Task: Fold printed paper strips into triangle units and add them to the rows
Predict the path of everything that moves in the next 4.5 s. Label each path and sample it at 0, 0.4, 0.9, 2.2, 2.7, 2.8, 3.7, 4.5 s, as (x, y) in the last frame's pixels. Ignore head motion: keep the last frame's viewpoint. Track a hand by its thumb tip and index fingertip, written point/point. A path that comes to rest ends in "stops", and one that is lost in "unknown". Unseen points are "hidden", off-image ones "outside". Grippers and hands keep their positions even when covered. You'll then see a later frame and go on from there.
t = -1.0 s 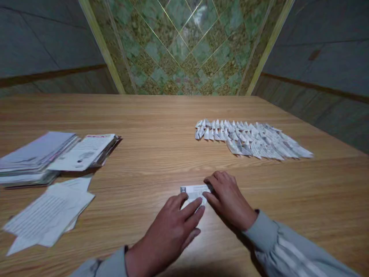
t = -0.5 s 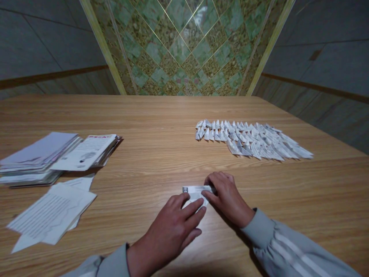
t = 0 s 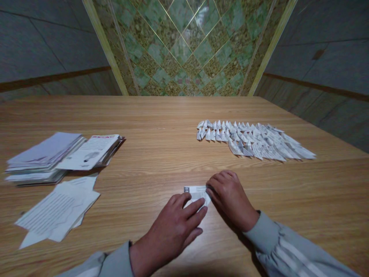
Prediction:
left hand: (200, 230)/(208, 210) (200, 229)/(207, 211) (202, 224)/(207, 211) (197, 202)/(195, 202) (188, 201)/(192, 196) (186, 200)/(191, 196) (194, 207)/(202, 196) (187, 198)/(188, 197)
right hand: (208, 188)/(208, 191) (208, 189)/(209, 193) (204, 192)/(205, 193) (203, 206)/(199, 206) (210, 211)/(200, 203) (211, 210)/(201, 202) (208, 210)/(202, 206) (213, 205)/(214, 211)

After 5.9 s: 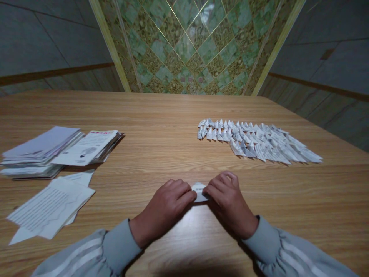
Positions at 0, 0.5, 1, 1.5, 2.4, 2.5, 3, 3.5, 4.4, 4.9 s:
left hand: (192, 198)/(192, 201) (191, 201)/(186, 203) (191, 201)/(187, 203) (189, 195)/(184, 198) (193, 198)/(199, 192) (196, 203)/(202, 197) (196, 205)/(198, 200) (191, 195)/(193, 197) (190, 192)/(190, 199) (186, 186)/(186, 192)
right hand: (204, 192)/(205, 198) (205, 199)/(204, 202) (207, 199)/(205, 202) (207, 194)/(211, 198) (208, 194)/(213, 194) (208, 193)/(213, 193) (205, 197)/(204, 199) (200, 193)/(200, 196) (207, 193)/(212, 199) (223, 181)/(228, 187)

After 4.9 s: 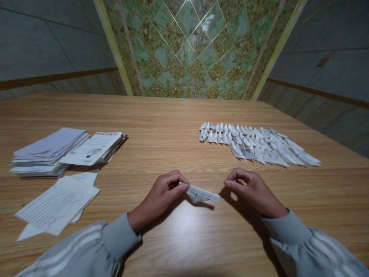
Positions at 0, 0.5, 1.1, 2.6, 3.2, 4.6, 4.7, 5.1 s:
folded printed paper: (199, 195) (201, 205) (202, 197) (197, 199) (197, 198) (196, 194) (196, 194) (197, 199)
left hand: (188, 186)/(188, 192) (196, 195)/(198, 197) (194, 194)/(194, 196) (195, 203)/(196, 180) (198, 198)/(193, 180) (194, 193)/(189, 188) (192, 193)/(190, 188) (198, 203)/(196, 196)
right hand: (224, 182)/(228, 188) (203, 199)/(206, 206) (207, 192)/(211, 200) (208, 198)/(203, 192) (205, 198)/(199, 192) (208, 198)/(202, 193) (211, 195)/(204, 194) (202, 197)/(202, 199)

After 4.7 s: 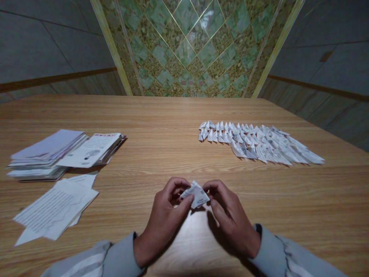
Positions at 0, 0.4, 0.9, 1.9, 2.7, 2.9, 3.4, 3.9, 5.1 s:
folded printed paper: (196, 195) (197, 201) (198, 201) (200, 205) (199, 205) (203, 197) (203, 194) (203, 192) (200, 198)
left hand: (192, 195)/(190, 190) (199, 205)/(196, 198) (198, 201)/(200, 204) (200, 202)/(199, 207) (201, 203)/(198, 210) (193, 191)/(196, 190) (200, 200)/(191, 198) (197, 201)/(199, 201) (193, 194)/(193, 189)
right hand: (212, 197)/(205, 195) (202, 199)/(203, 201) (200, 203)/(201, 200) (205, 195)/(206, 206) (203, 198)/(205, 207) (210, 186)/(211, 193) (209, 194)/(206, 187) (199, 205)/(198, 205) (203, 198)/(204, 202)

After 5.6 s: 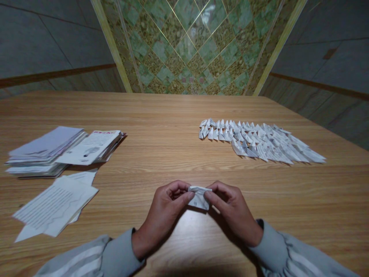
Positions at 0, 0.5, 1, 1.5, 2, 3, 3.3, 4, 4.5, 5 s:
folded printed paper: (199, 198) (200, 197) (200, 200) (196, 192) (200, 201) (203, 201) (203, 203) (197, 202) (202, 210) (202, 194)
left hand: (194, 194)/(193, 195) (194, 192)/(192, 194) (195, 194)/(194, 199) (194, 188)/(188, 191) (195, 196)/(194, 200) (198, 196)/(192, 203) (196, 194)/(195, 200) (195, 192)/(198, 201) (199, 200)/(200, 207) (196, 197)/(194, 197)
right hand: (205, 193)/(204, 200) (206, 192)/(210, 203) (209, 188)/(212, 202) (204, 197)/(210, 208) (206, 193)/(209, 205) (209, 192)/(213, 202) (208, 192)/(214, 202) (203, 200)/(206, 203) (205, 195)/(207, 201) (209, 189)/(212, 200)

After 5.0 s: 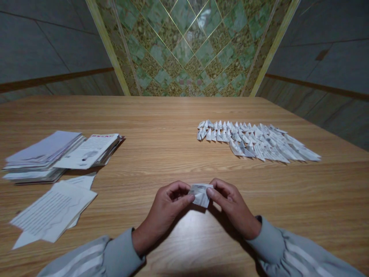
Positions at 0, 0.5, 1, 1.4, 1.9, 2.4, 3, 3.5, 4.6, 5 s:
folded printed paper: (201, 195) (198, 195) (198, 205) stops
left hand: (194, 197)/(192, 198) (195, 199)/(196, 191) (199, 213)/(193, 210) (199, 216)/(193, 213) (195, 205)/(193, 207) (191, 200)/(190, 202) (190, 203)/(190, 199) (190, 204)/(191, 201) (194, 202)/(193, 199) (195, 203)/(192, 203)
right hand: (207, 189)/(210, 200) (205, 197)/(203, 200) (200, 213)/(203, 211) (203, 214)/(204, 211) (203, 205)/(202, 205) (206, 200)/(201, 197) (204, 201)/(203, 198) (199, 206)/(203, 209) (206, 201)/(205, 203) (207, 203)/(200, 197)

